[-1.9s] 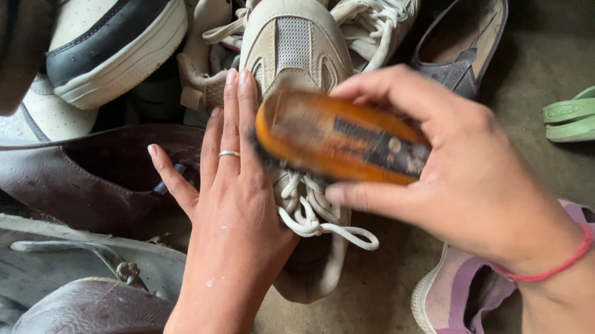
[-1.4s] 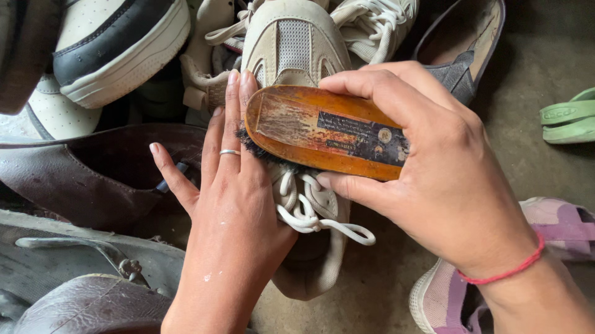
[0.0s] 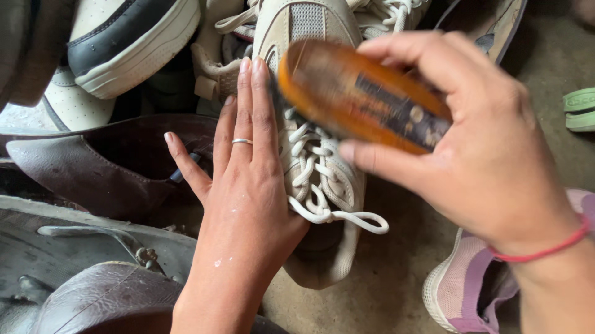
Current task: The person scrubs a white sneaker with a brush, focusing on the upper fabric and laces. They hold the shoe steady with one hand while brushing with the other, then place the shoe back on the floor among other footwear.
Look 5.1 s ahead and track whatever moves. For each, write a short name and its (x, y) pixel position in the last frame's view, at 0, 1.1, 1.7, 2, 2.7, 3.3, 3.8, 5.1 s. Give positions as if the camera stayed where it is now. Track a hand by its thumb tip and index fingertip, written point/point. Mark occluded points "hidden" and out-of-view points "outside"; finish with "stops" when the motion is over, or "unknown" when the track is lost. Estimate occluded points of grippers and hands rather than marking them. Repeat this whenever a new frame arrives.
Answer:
orange wooden shoe brush: (367, 97) (369, 94) (371, 148) (353, 131) (350, 151) (373, 135) (380, 210) (431, 85)
off-white lace-up sneaker with mesh toe panel: (311, 139) (322, 140) (322, 127) (319, 132) (322, 133) (325, 182) (317, 174) (327, 129)
left hand: (305, 192)/(248, 75) (285, 200)/(251, 69) (281, 210)/(260, 67) (274, 200)/(269, 86) (285, 201)/(266, 78) (274, 234)/(270, 106) (298, 238)/(274, 156) (301, 206)/(217, 104)
right hand: (349, 150)/(369, 57) (344, 144)/(370, 42) (358, 204)/(341, 106) (342, 184)/(335, 83) (337, 218)/(317, 114) (352, 187)/(371, 98) (363, 245)/(379, 175) (430, 132)/(448, 16)

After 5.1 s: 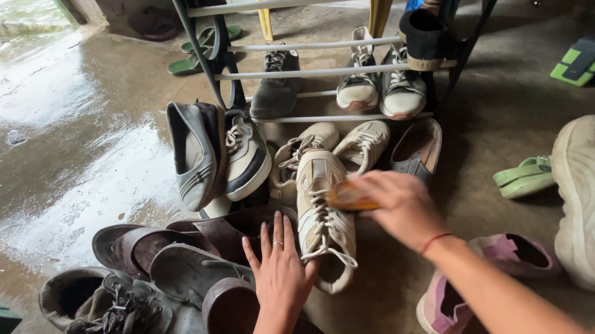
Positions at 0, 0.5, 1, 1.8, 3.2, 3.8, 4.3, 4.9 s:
orange wooden shoe brush: (358, 197) (323, 221) (318, 231) (316, 230) (365, 199) (374, 195) (326, 227) (369, 178)
left hand: (319, 254)/(282, 212) (316, 258)/(288, 205) (312, 264)/(279, 204) (310, 252)/(277, 203) (316, 246)/(260, 201) (311, 244)/(276, 199) (315, 249)/(278, 199) (326, 261)/(291, 204)
right hand: (367, 214)/(353, 177) (350, 230)/(319, 197) (348, 238)/(313, 207) (347, 235)/(312, 206) (370, 215)/(358, 175) (370, 211)/(369, 173) (356, 225)/(322, 207) (363, 194)/(372, 168)

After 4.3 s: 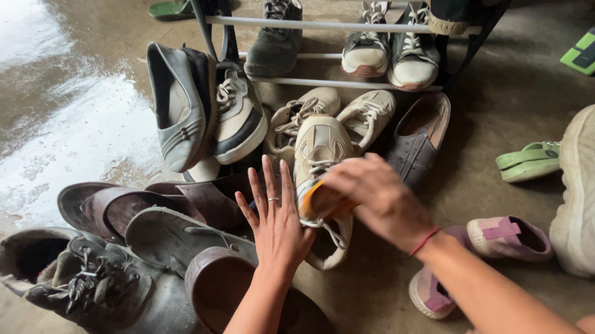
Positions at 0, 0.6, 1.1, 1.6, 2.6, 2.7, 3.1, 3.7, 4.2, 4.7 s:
orange wooden shoe brush: (330, 199) (379, 150) (385, 154) (385, 164) (373, 172) (363, 169) (339, 164) (377, 157) (370, 168) (366, 189)
off-white lace-up sneaker with mesh toe panel: (323, 186) (327, 192) (330, 188) (330, 193) (329, 192) (329, 192) (343, 213) (335, 200) (327, 202) (325, 202)
left hand: (314, 222)/(279, 166) (323, 235)/(290, 174) (326, 219)/(327, 208) (321, 227)/(329, 215) (319, 213)/(317, 218) (324, 213)/(322, 215) (326, 232)/(334, 217) (306, 215)/(320, 189) (298, 200)/(277, 156) (303, 214)/(267, 157)
right hand: (360, 198)/(328, 176) (372, 166)/(383, 139) (383, 164)/(390, 150) (376, 170)/(384, 155) (364, 177)/(368, 158) (358, 177)/(365, 154) (335, 187)/(323, 150) (367, 178)/(376, 131) (362, 197)/(368, 156) (369, 213)/(363, 169)

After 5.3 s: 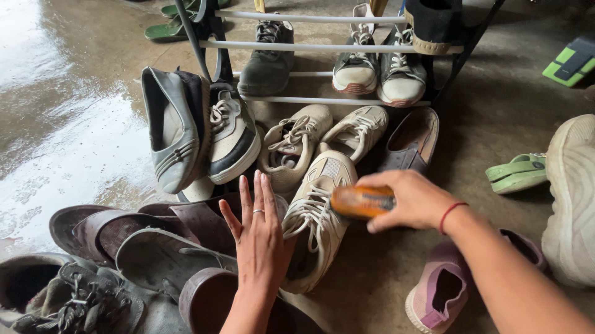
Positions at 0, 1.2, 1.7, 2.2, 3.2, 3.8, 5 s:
orange wooden shoe brush: (365, 201) (346, 183) (338, 214) (326, 224) (393, 163) (372, 183) (359, 191)
left hand: (294, 235)/(259, 179) (303, 225)/(238, 177) (287, 222)/(234, 178) (292, 228)/(235, 178) (281, 231)/(239, 175) (287, 231)/(244, 177) (293, 233)/(243, 181)
right hand: (368, 225)/(361, 178) (334, 205)/(341, 163) (327, 230)/(321, 186) (320, 239)/(309, 196) (373, 170)/(388, 143) (355, 198)/(371, 159) (350, 217)/(356, 178)

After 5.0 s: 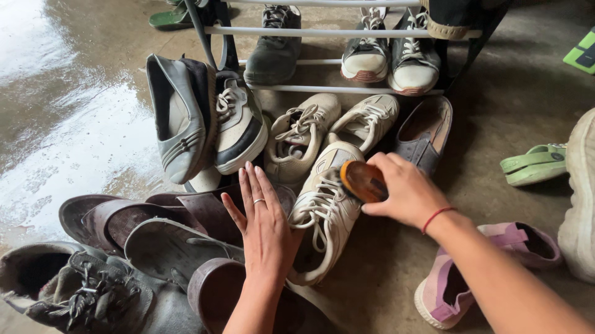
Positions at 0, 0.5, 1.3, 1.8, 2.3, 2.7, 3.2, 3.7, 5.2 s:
orange wooden shoe brush: (370, 183) (363, 194) (390, 177) (310, 268) (333, 240) (385, 185) (361, 192) (363, 198) (324, 206)
off-white lace-up sneaker with mesh toe panel: (326, 212) (326, 211) (328, 211) (330, 199) (327, 203) (325, 211) (324, 211) (329, 212) (324, 218)
left hand: (302, 224)/(252, 172) (303, 223)/(253, 172) (290, 222)/(245, 174) (261, 208)/(245, 170) (290, 217)/(246, 173) (281, 229)/(246, 173) (284, 221)/(248, 169) (308, 228)/(308, 165) (289, 198)/(286, 217)
right hand: (360, 209)/(367, 169) (367, 218)/(354, 176) (403, 184)/(370, 159) (325, 252)/(289, 259) (355, 227)/(311, 236) (391, 199)/(362, 167) (345, 208)/(366, 156) (346, 186)/(365, 157) (320, 216)/(317, 174)

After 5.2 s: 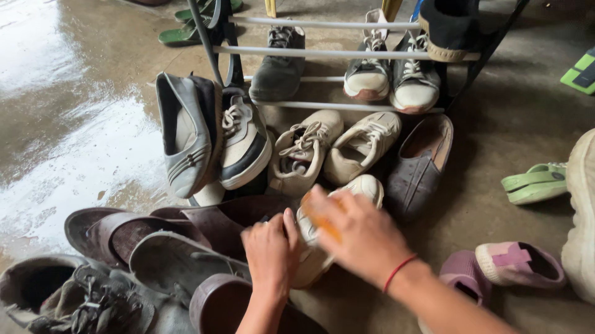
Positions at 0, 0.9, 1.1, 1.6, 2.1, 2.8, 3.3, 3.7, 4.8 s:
orange wooden shoe brush: (325, 220) (391, 189) (328, 224) (391, 199) (406, 200) (403, 195) (403, 199) (315, 237) (356, 199)
off-white lace-up sneaker with mesh toe panel: (325, 232) (332, 228) (325, 233) (331, 227) (336, 228) (332, 227) (335, 230) (341, 214) (325, 233)
left hand: (291, 211)/(288, 230) (284, 213)/(285, 224) (286, 214)/(286, 225) (287, 212)/(287, 223) (287, 214)/(288, 224) (288, 210)/(274, 199) (285, 214)/(263, 188) (280, 214)/(255, 188) (281, 215)/(247, 187)
right hand: (322, 231)/(319, 188) (374, 191)/(378, 155) (322, 234)/(315, 196) (376, 199)/(377, 162) (380, 194)/(385, 157) (379, 190)/(384, 153) (379, 192)/(382, 155) (319, 245)/(312, 201) (352, 214)/(349, 180)

